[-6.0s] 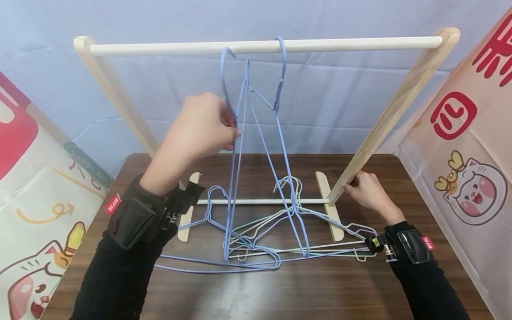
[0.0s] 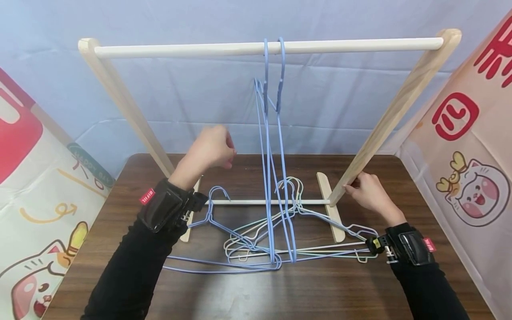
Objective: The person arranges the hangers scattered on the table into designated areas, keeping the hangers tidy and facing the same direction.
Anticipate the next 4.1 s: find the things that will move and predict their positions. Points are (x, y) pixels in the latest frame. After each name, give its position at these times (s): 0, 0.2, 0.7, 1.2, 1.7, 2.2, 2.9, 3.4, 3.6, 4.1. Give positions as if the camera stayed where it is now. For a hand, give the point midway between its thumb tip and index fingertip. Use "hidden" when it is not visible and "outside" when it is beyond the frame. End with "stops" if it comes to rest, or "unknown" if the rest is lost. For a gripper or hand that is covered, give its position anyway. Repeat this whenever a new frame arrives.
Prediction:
left hand: (239, 154) (237, 163) (231, 180) (226, 193) (213, 212) (211, 216) (209, 223) stops

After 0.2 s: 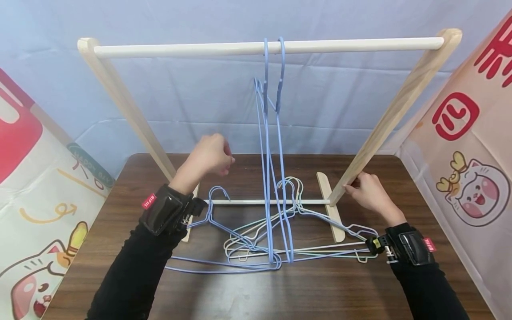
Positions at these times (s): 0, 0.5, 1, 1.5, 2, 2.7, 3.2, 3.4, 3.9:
left hand: (237, 163) (231, 180) (226, 193) (213, 211) (211, 216) (209, 222) stops

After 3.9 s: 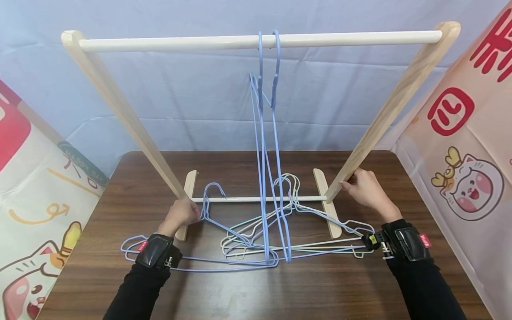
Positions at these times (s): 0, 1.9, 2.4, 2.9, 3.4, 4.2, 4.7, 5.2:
blue wire hanger: (201, 236) (196, 236) (192, 237) (192, 233) (192, 227) (197, 219) (199, 215) (197, 213)
left hand: (204, 219) (199, 220) (197, 221) (197, 215) (197, 211) (201, 203) (201, 200) (202, 195)

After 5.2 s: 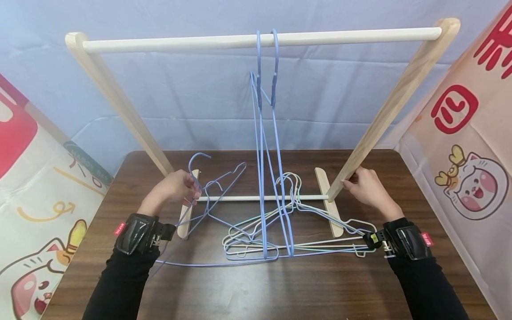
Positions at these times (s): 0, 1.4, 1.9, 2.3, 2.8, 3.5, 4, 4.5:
blue wire hanger: (198, 212) (195, 201) (195, 195) (196, 193) (198, 187) (199, 178) (201, 172) (204, 165)
left hand: (203, 194) (200, 185) (200, 179) (200, 176) (201, 171) (200, 161) (204, 155) (207, 149)

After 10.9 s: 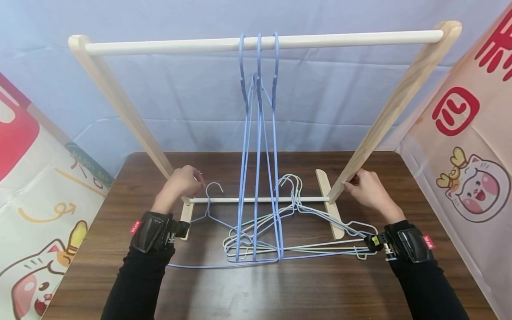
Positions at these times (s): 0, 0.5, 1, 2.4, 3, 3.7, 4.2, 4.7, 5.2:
left hand: (207, 189) (208, 203) (209, 211) (209, 220) (209, 220) (208, 220) (208, 218) (207, 218) (206, 214)

